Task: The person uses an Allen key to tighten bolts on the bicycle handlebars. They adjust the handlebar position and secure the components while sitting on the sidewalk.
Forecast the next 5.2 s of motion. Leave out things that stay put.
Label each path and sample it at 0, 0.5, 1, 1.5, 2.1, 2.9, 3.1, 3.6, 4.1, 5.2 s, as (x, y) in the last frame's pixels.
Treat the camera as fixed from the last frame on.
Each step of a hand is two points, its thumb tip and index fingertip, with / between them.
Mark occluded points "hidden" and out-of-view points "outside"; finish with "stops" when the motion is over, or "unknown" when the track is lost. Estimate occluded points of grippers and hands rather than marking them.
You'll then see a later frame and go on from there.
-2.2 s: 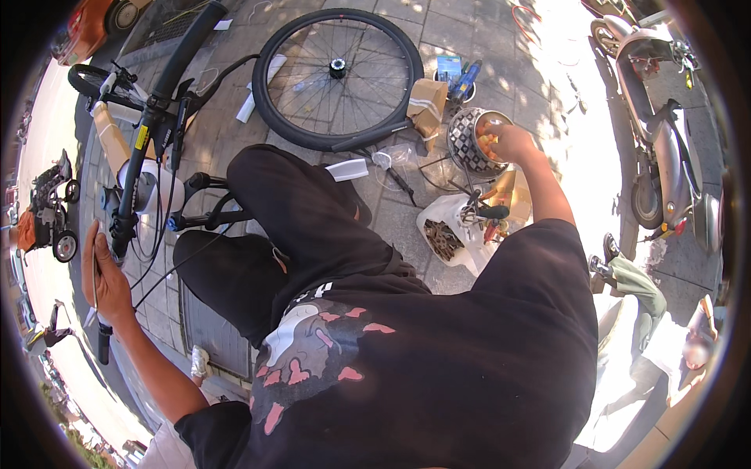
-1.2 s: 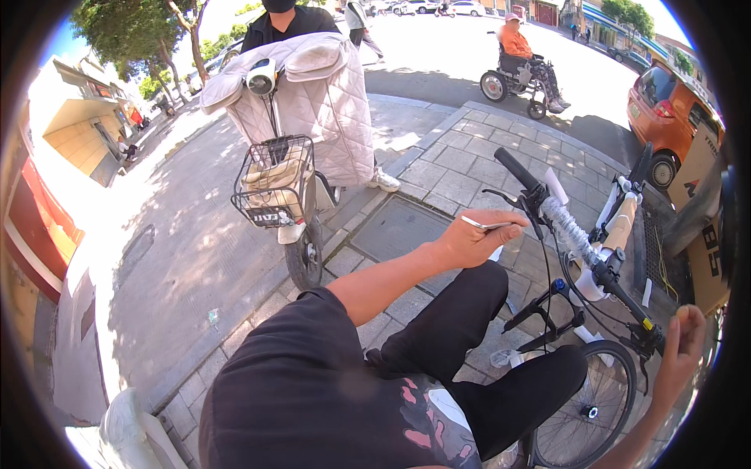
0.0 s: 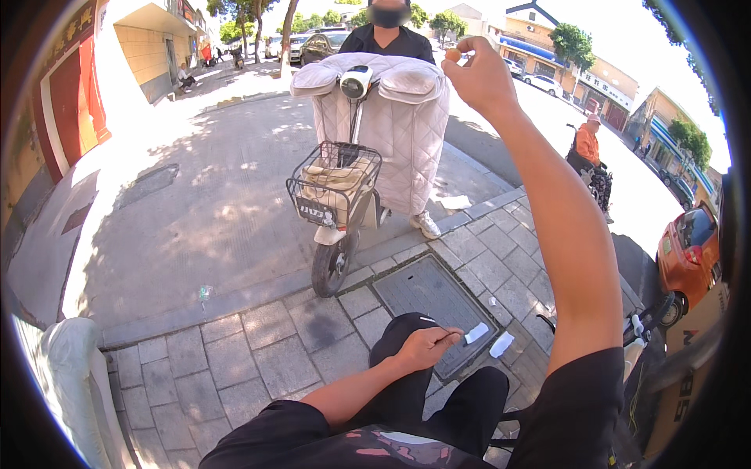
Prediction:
silver Allen key: (444, 338) (411, 337) (405, 335) (395, 327) (397, 325) (389, 319) (389, 317) (392, 317) (399, 317) (433, 370)
small round orange fruit: (453, 56) (436, 41) (424, 39) (429, 39) (432, 47) (440, 49) (439, 49) (420, 62) hidden hidden
left hand: (455, 339)/(454, 338) (434, 332)/(437, 326) (430, 326)/(432, 320) (419, 322)/(422, 316) (422, 322)/(424, 316) (416, 319)/(418, 315) (415, 317)/(417, 313) (412, 317)/(413, 312) (412, 318)/(415, 314) (447, 396)/(456, 385)
right hand: (447, 63)/(462, 51) (430, 43)/(444, 36) (418, 43)/(430, 34) (422, 41)/(435, 35) (428, 50)/(438, 45) (435, 53)/(446, 47) (434, 53)/(445, 46) (414, 64)/(424, 63) (597, 401)/(453, 431) (452, 387)/(457, 375)

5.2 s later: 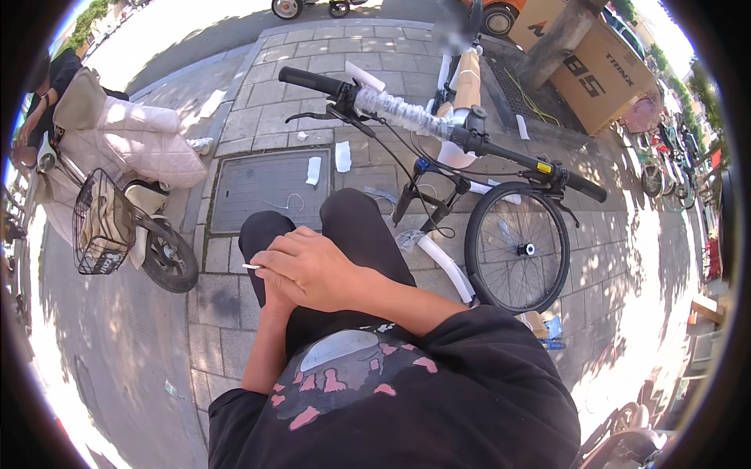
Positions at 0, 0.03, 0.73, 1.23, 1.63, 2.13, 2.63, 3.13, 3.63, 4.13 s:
silver Allen key: (253, 267) (256, 265) (408, 245) (392, 264) (404, 257) (407, 238) (395, 237) (442, 208) (484, 182) (477, 179)
small black bolt: hidden hidden (356, 243) (380, 256) hidden hidden hidden hidden (483, 169) (481, 166)
small black bolt: hidden hidden (350, 245) (375, 258) hidden hidden hidden hidden hidden hidden
left hand: (309, 262)/(307, 245) (316, 265)/(313, 247) (314, 204)/(370, 195) (343, 204)/(411, 209) (360, 197)/(422, 206) (386, 222)/(395, 234) (378, 217)/(382, 234) (370, 218)/(388, 234) (378, 223)/(390, 239) (379, 223)/(394, 239)
right hand: (265, 273)/(256, 259) (270, 273)/(262, 259) (398, 256)/(397, 237) (396, 269)/(387, 246) (405, 257)/(399, 240) (400, 238)/(403, 229) (390, 236)/(393, 227) (436, 207)/(444, 200) (478, 181)/(488, 178) (476, 175)/(485, 175)

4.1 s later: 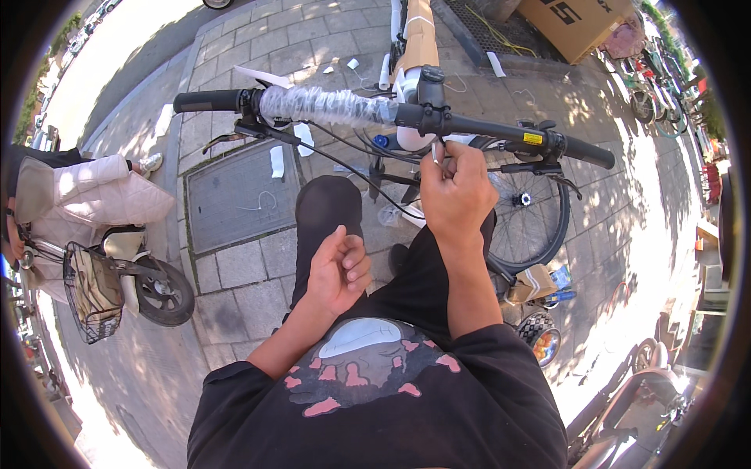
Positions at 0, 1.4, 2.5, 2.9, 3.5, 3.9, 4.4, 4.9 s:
silver Allen key: (437, 156) (372, 262) (442, 126) (444, 132) (430, 234) (419, 200) (423, 170) (417, 170)
left hand: (337, 227)/(356, 243) (333, 202)/(387, 206) (336, 212)/(371, 217) (350, 219)/(380, 222) (365, 222)/(382, 226) (409, 180)/(426, 186) (419, 142)/(432, 156) (418, 135)/(425, 153)
right hand: (435, 151)/(446, 149) (374, 261)/(368, 243) (434, 121)/(446, 130) (432, 127)/(443, 133) (402, 236)/(401, 222) (427, 247)/(425, 228) (422, 223)/(403, 244) (411, 218)/(388, 232)

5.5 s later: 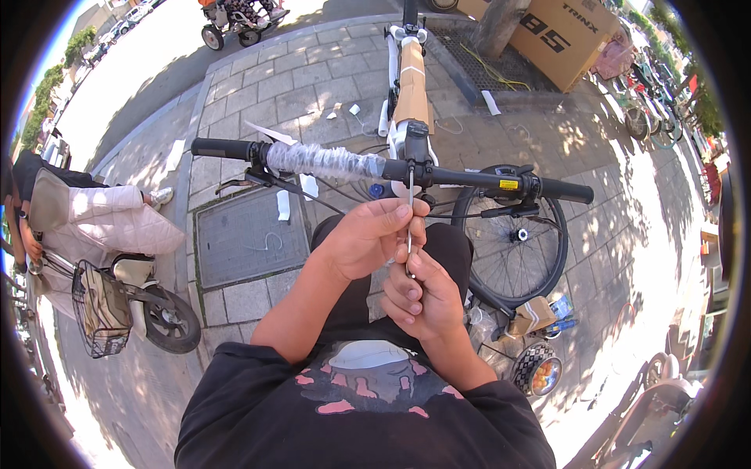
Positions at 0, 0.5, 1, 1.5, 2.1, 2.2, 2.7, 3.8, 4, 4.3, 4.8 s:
left hand: (403, 199)/(421, 207) (406, 202)/(420, 208) (412, 202)/(417, 210) (407, 199)/(415, 211) (419, 216)/(420, 230) (419, 216)/(417, 231) (419, 207)/(417, 223) (423, 202)/(421, 216) (418, 201)/(421, 214) (402, 215)/(412, 225) (397, 203)/(401, 222)
right hand: (419, 253)/(400, 254) (415, 255)/(395, 254) (415, 268)/(396, 278) (412, 264)/(394, 286) (426, 273)/(417, 278) (415, 278)/(413, 278) (423, 262)/(394, 272) (404, 265)/(409, 265) (406, 263)/(414, 262) (423, 259)/(398, 274) (403, 252)/(380, 264)

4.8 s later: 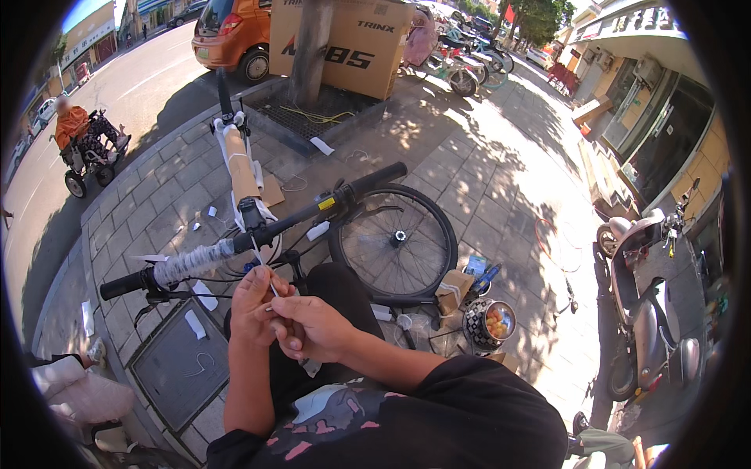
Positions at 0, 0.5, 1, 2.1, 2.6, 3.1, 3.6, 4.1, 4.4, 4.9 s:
silver Allen key: (268, 277) (269, 280) (269, 276) (263, 269) (266, 275) (285, 280) (290, 283) (288, 283) (285, 281) (291, 284)
left hand: (258, 268)/(269, 281) (255, 264)/(266, 278) (262, 259)/(268, 271) (258, 258)/(265, 271) (258, 257)/(266, 271) (280, 264)/(287, 274) (285, 266)/(292, 279) (280, 268)/(291, 277) (283, 277)/(295, 281) (296, 276)/(297, 284)
right hand: (278, 300)/(268, 318) (270, 309)/(284, 299) (288, 287)/(287, 313) (274, 300)/(281, 313) (278, 298)/(283, 306) (303, 309)/(298, 325) (309, 306)/(303, 323) (306, 305)/(300, 321) (307, 308)/(292, 324) (308, 321)/(320, 318)

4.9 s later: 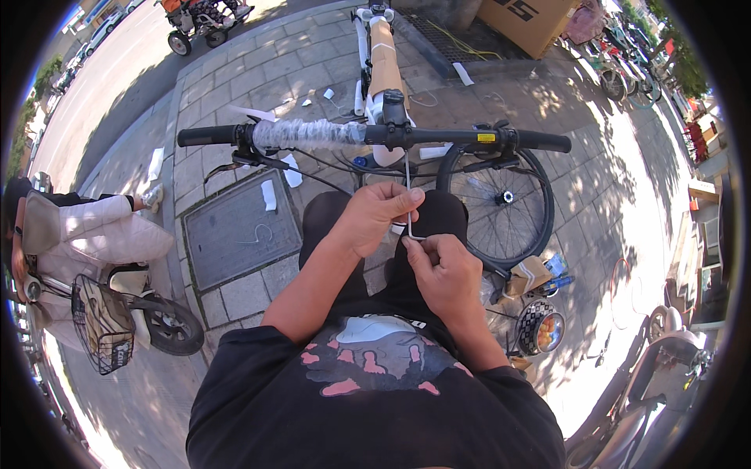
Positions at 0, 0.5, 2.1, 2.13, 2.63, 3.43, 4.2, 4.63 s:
silver Allen key: (408, 199) (416, 196) (421, 191) (421, 191) (417, 189) (424, 186) (390, 202) (379, 82)
left hand: (418, 193)/(413, 202) (412, 185)/(418, 196) (431, 186)/(427, 200) (431, 186)/(428, 199) (431, 183)/(425, 198) (435, 171)/(431, 185) (393, 186)/(393, 200) (369, 99)/(368, 91)
right hand: (409, 246)/(422, 248) (425, 224)/(401, 244) (438, 223)/(419, 237) (442, 222)/(418, 237) (429, 216)/(409, 236) (446, 205)/(430, 219) (419, 236)/(407, 250) (421, 143)/(419, 120)

